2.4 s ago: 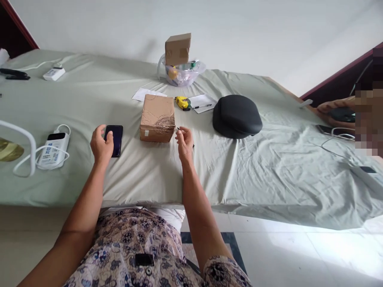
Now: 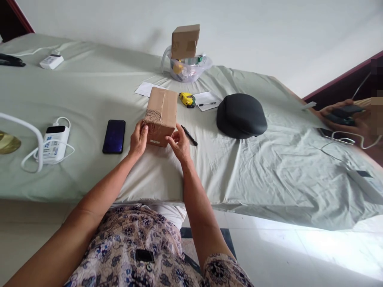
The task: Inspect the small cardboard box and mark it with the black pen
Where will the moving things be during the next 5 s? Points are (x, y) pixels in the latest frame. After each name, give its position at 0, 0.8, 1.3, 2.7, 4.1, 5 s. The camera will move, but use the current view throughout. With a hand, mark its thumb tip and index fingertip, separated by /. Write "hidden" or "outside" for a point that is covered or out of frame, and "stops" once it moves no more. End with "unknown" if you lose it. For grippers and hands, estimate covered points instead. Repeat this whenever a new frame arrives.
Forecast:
small cardboard box with black scribbles: (161, 116) (161, 116) (158, 120) (159, 114) (166, 114) (167, 125)
left hand: (146, 125)/(146, 120) (138, 121)/(145, 123) (136, 120)/(136, 115) (138, 127)/(138, 120) (169, 143)/(154, 121) (147, 130)/(138, 110)
right hand: (164, 136)/(171, 123) (175, 133)/(175, 126) (166, 136)/(167, 132) (174, 134)/(175, 124) (166, 142)/(167, 122) (200, 125)/(193, 129)

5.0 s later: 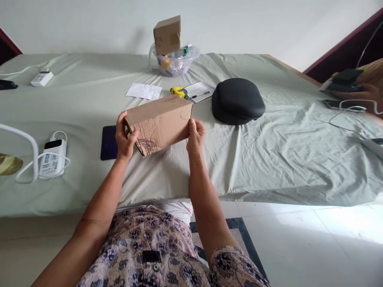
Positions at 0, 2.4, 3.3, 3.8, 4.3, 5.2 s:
small cardboard box with black scribbles: (159, 124) (157, 110) (157, 117) (146, 117) stops
left hand: (138, 133)/(128, 114) (123, 120)/(139, 124) (121, 121)/(132, 118) (128, 122)/(117, 108) (146, 139)/(141, 114) (137, 129)/(134, 116)
right hand: (192, 119)/(186, 124) (171, 125)/(172, 115) (198, 120)/(188, 109) (171, 132)/(170, 119) unknown

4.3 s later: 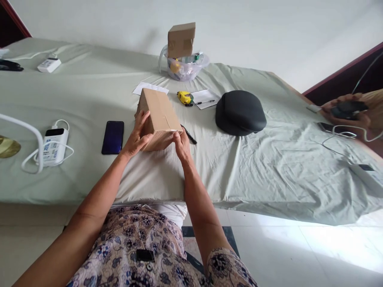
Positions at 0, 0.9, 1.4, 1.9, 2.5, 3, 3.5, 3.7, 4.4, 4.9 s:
small cardboard box with black scribbles: (159, 119) (156, 117) (149, 110) (166, 117) (170, 122) (166, 116) (159, 104) (159, 105) (158, 106) (161, 116)
left hand: (152, 138)/(148, 113) (144, 127)/(142, 113) (160, 136)/(136, 113) (162, 143)/(153, 122) (156, 145)/(147, 117) (143, 131)/(133, 111) (141, 124)/(128, 117) (141, 124)/(128, 117) (146, 130)/(128, 111) (144, 130)/(129, 107)

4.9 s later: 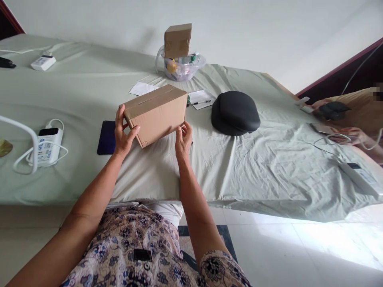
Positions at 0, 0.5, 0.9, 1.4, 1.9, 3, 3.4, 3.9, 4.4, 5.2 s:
small cardboard box with black scribbles: (156, 116) (156, 115) (154, 116) (155, 121) (151, 124) (158, 122) (160, 121) stops
left hand: (139, 129)/(124, 106) (138, 128)/(123, 106) (136, 131)/(123, 109) (132, 125)/(122, 107) (131, 121)/(121, 109) (134, 124)/(135, 117) (136, 127)/(139, 118) (138, 128)/(139, 119) (139, 129)/(140, 120) (147, 135)/(139, 120)
right hand: (178, 126)/(183, 121) (174, 127)/(182, 124) (172, 128)/(176, 128) (191, 127)/(180, 129) (180, 127)/(179, 119) (185, 127)/(177, 127) (187, 126)/(179, 133) (187, 126)/(179, 133) (182, 127)/(186, 123) (146, 130)/(151, 126)

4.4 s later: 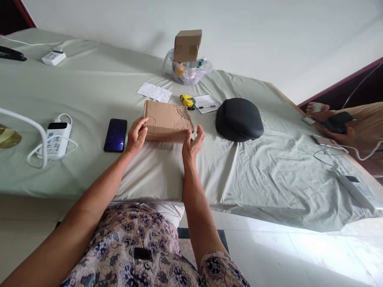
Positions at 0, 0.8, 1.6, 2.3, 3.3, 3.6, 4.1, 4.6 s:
small cardboard box with black scribbles: (168, 121) (170, 121) (171, 123) (170, 123) (171, 123) (171, 122) (176, 119) (169, 123)
thick black marker pen: (195, 144) (195, 144) (194, 139) (189, 132) (157, 148) (161, 135) (212, 133) (203, 128)
left hand: (147, 129)/(148, 119) (154, 134)/(147, 119) (156, 135)/(147, 117) (155, 134)/(148, 118) (150, 135)/(146, 117) (147, 136)/(143, 119) (143, 138)/(145, 124) (141, 135)/(143, 123)
right hand: (190, 130)/(193, 126) (153, 130)/(158, 126) (191, 141)/(189, 135) (183, 136)/(185, 131) (153, 148)/(151, 147) (160, 142)/(157, 136) (207, 130)/(209, 124) (198, 132)/(197, 126)

